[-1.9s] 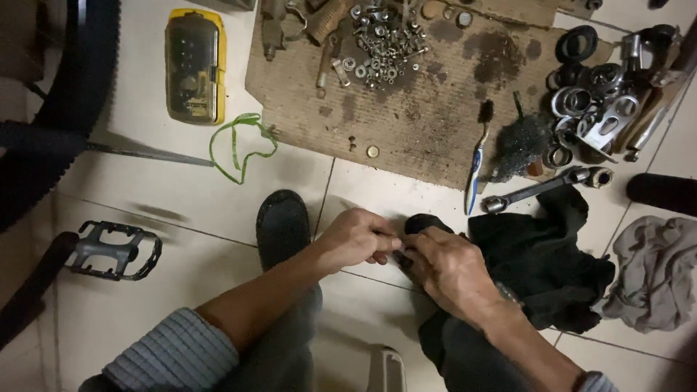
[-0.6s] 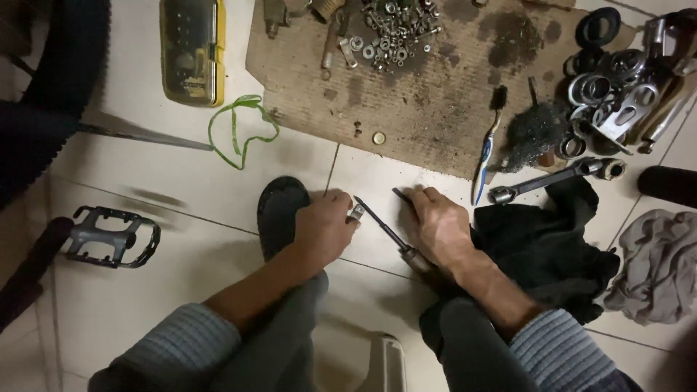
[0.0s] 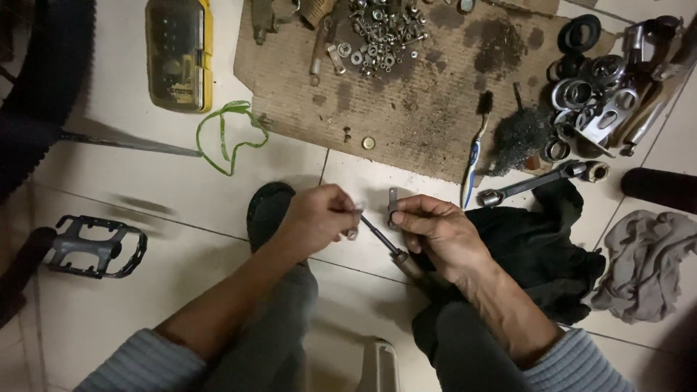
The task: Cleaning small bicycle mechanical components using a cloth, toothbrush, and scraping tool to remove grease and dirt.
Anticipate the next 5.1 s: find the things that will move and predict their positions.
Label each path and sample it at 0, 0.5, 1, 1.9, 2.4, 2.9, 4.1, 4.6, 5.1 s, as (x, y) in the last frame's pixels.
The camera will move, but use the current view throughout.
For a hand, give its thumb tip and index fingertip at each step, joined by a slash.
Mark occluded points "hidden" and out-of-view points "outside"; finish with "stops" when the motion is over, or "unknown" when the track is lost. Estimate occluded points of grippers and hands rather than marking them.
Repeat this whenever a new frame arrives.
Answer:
small silver metal clamp: (355, 220) (386, 207) (391, 206) (400, 193) (410, 181) (399, 178) (415, 215) (414, 200) (413, 194)
left hand: (359, 219)/(351, 213) (389, 207)/(385, 193) (392, 202)/(389, 193) (401, 192)/(399, 186) (423, 190)/(415, 174) (403, 183)/(405, 167) (403, 219)/(410, 217) (403, 201)/(409, 199) (405, 199)/(406, 189)
right hand: (394, 219)/(395, 211) (397, 220)/(400, 210) (395, 217)/(404, 212) (409, 211)/(413, 200) (417, 200)/(411, 198) (425, 209)/(430, 199) (424, 223)/(427, 220) (425, 252)/(436, 226) (476, 209)/(488, 207)

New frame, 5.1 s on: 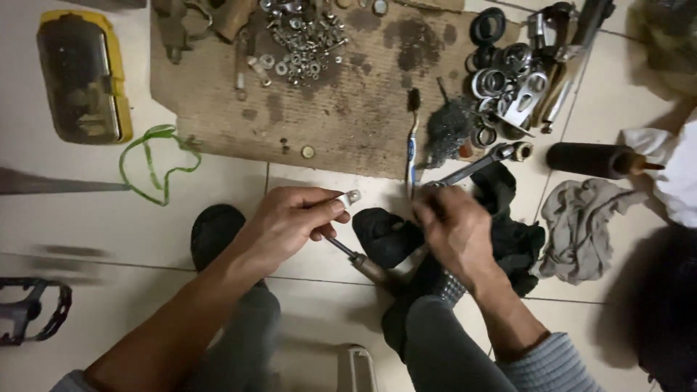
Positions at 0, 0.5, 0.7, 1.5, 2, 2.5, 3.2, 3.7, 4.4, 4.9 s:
small silver metal clamp: (347, 199) (348, 198) (345, 196) (371, 218) (391, 235) (372, 201) (369, 216) (351, 206) (327, 194) (261, 170)
small black cloth: (386, 235) (386, 235) (386, 235) (371, 217) (424, 195) (415, 207) (395, 215) (378, 209) (363, 225) (363, 225)
left hand: (339, 206)/(342, 195) (342, 203)/(344, 196) (338, 203)/(340, 194) (350, 225)/(359, 229) (383, 238)/(385, 253) (361, 210)/(368, 198) (362, 215)/(371, 213) (363, 218)/(372, 231) (320, 201)/(326, 199) (259, 182)/(264, 174)
right hand: (412, 204)/(423, 201) (442, 170)/(468, 127) (413, 203)/(427, 191) (379, 233)/(383, 212) (436, 177)/(433, 164) (429, 198)/(422, 184) (396, 222)/(399, 201) (381, 206)/(381, 202) (357, 190)/(358, 180) (266, 147)/(282, 139)

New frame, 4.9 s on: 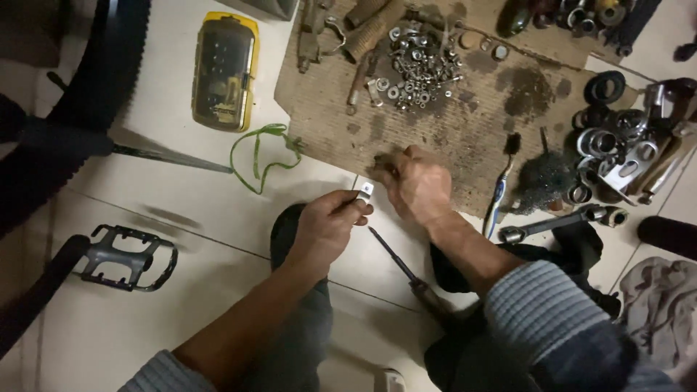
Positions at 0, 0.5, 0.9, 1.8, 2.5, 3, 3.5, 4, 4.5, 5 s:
small silver metal clamp: (365, 193) (368, 182) (393, 185) (435, 212) (443, 213) (444, 214) (443, 220) (448, 227) (455, 220) (459, 224)
small dark screw: (398, 183) (410, 192) (424, 202) (445, 204) (453, 201) (454, 202) (452, 207) (457, 214) (463, 211) (466, 214)
left hand: (363, 204)/(364, 196) (367, 194)/(368, 184) (388, 203)/(392, 187) (436, 224)/(440, 201) (439, 234)/(448, 201) (442, 236)/(448, 198) (440, 247)/(444, 208) (442, 253)/(452, 214) (439, 240)/(456, 213) (446, 248)/(462, 217)
right hand: (373, 172)/(387, 168) (379, 170)/(385, 157) (434, 207)/(440, 194) (445, 214)/(451, 201) (452, 218)/(461, 204) (456, 216)/(459, 210) (459, 214)/(454, 218) (469, 210)/(475, 234) (467, 222)/(466, 223) (476, 217)/(471, 227)

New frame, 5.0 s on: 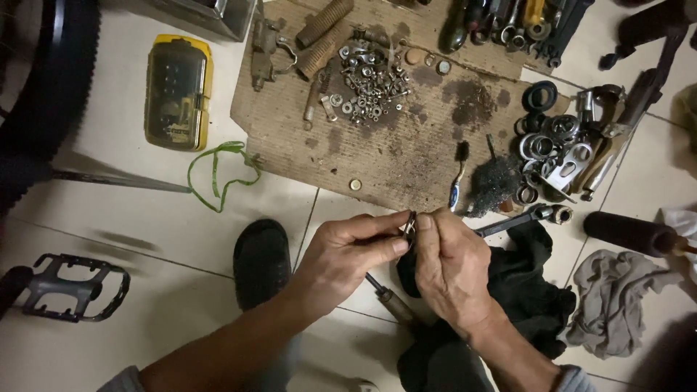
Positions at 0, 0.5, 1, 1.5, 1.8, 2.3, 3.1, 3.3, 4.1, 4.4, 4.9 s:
small silver metal clamp: (408, 226) (410, 226) (373, 194) (351, 189) (354, 200) (358, 201) (354, 210) (361, 199) (374, 205) (377, 204) (383, 213)
wooden-handled screwdriver: (384, 294) (384, 294) (387, 294) (438, 292) (452, 257) (447, 254) (452, 246) (456, 244) (449, 258) (445, 263) (438, 261)
left hand: (396, 250)/(410, 220) (395, 252)/(410, 221) (368, 223)/(376, 176) (347, 215)/(353, 171) (351, 215)/(361, 181) (358, 209)/(367, 183) (359, 210)/(370, 188) (364, 209)/(373, 184) (374, 219)/(387, 194) (372, 215)/(384, 194) (380, 225)/(390, 203)
right hand: (423, 220)/(420, 229) (422, 217)/(420, 228) (385, 323)/(389, 267) (447, 301)/(431, 270) (460, 288)/(457, 249) (454, 279)/(450, 245) (465, 269)/(460, 242) (469, 262)/(467, 240) (459, 278)/(449, 278) (440, 280)/(442, 278) (440, 277)/(435, 273)

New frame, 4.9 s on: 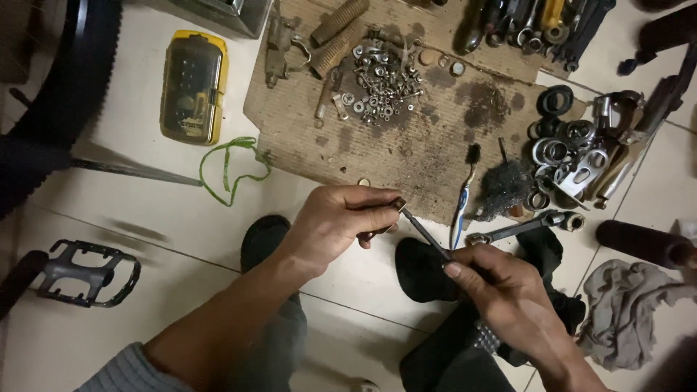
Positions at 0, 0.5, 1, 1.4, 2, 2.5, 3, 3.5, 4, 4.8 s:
small silver metal clamp: (394, 208) (395, 209) (389, 219) (381, 205) (393, 207) (430, 238) (444, 227) (467, 207) (464, 195) (458, 187)
wooden-handled screwdriver: (449, 259) (446, 258) (435, 248) (424, 245) (405, 259) (416, 261) (427, 263) stops
dark oil bottle with nozzle: (648, 244) (648, 244) (648, 244) (648, 244) (648, 244) (648, 244) (648, 244) (662, 240) (642, 231) (584, 202)
left hand: (392, 219)/(402, 199) (394, 221)/(404, 199) (384, 218)/(394, 194) (385, 223)/(393, 196) (390, 216)/(394, 200) (422, 250)/(428, 237) (436, 238)/(437, 225) (459, 221)/(457, 206) (460, 204)/(451, 191) (454, 196)/(457, 182)
right hand: (450, 274)/(445, 271) (445, 275)/(438, 271) (432, 256)/(432, 249) (424, 255)/(417, 242) (395, 253)/(400, 240) (443, 242)/(435, 227) (574, 270)/(578, 261) (644, 244)/(673, 246) (623, 252)/(678, 224) (565, 225)/(592, 159)

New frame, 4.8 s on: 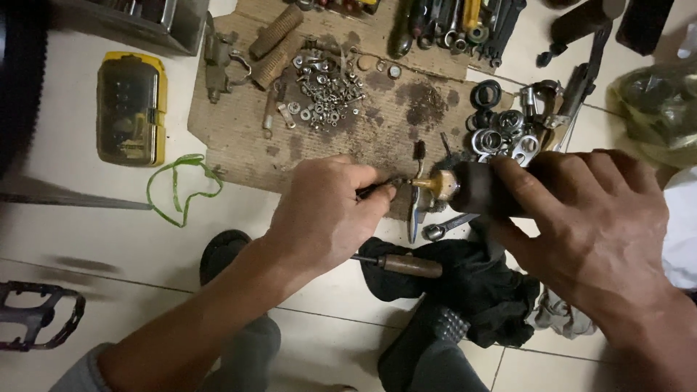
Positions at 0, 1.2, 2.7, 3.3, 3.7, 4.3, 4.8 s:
small silver metal clamp: (390, 185) (387, 185) (389, 179) (388, 174) (371, 163) (351, 156) (355, 161)
wooden-handled screwdriver: (387, 262) (387, 262) (387, 262) (387, 262) (379, 260) (447, 254) (443, 243)
dark oil bottle with nozzle: (501, 188) (500, 185) (596, 224) (573, 226) stops
left hand: (386, 194)/(389, 181) (385, 191)/(382, 186) (382, 194)/(385, 179) (379, 192)/(383, 176) (359, 179)/(369, 164) (340, 167)/(355, 157) (344, 171)/(359, 163)
right hand: (489, 210)/(501, 150) (496, 219)/(490, 151) (580, 229)/(612, 217) (485, 261)/(497, 251) (393, 276)/(394, 249) (455, 292)/(461, 258) (450, 283)/(458, 247)

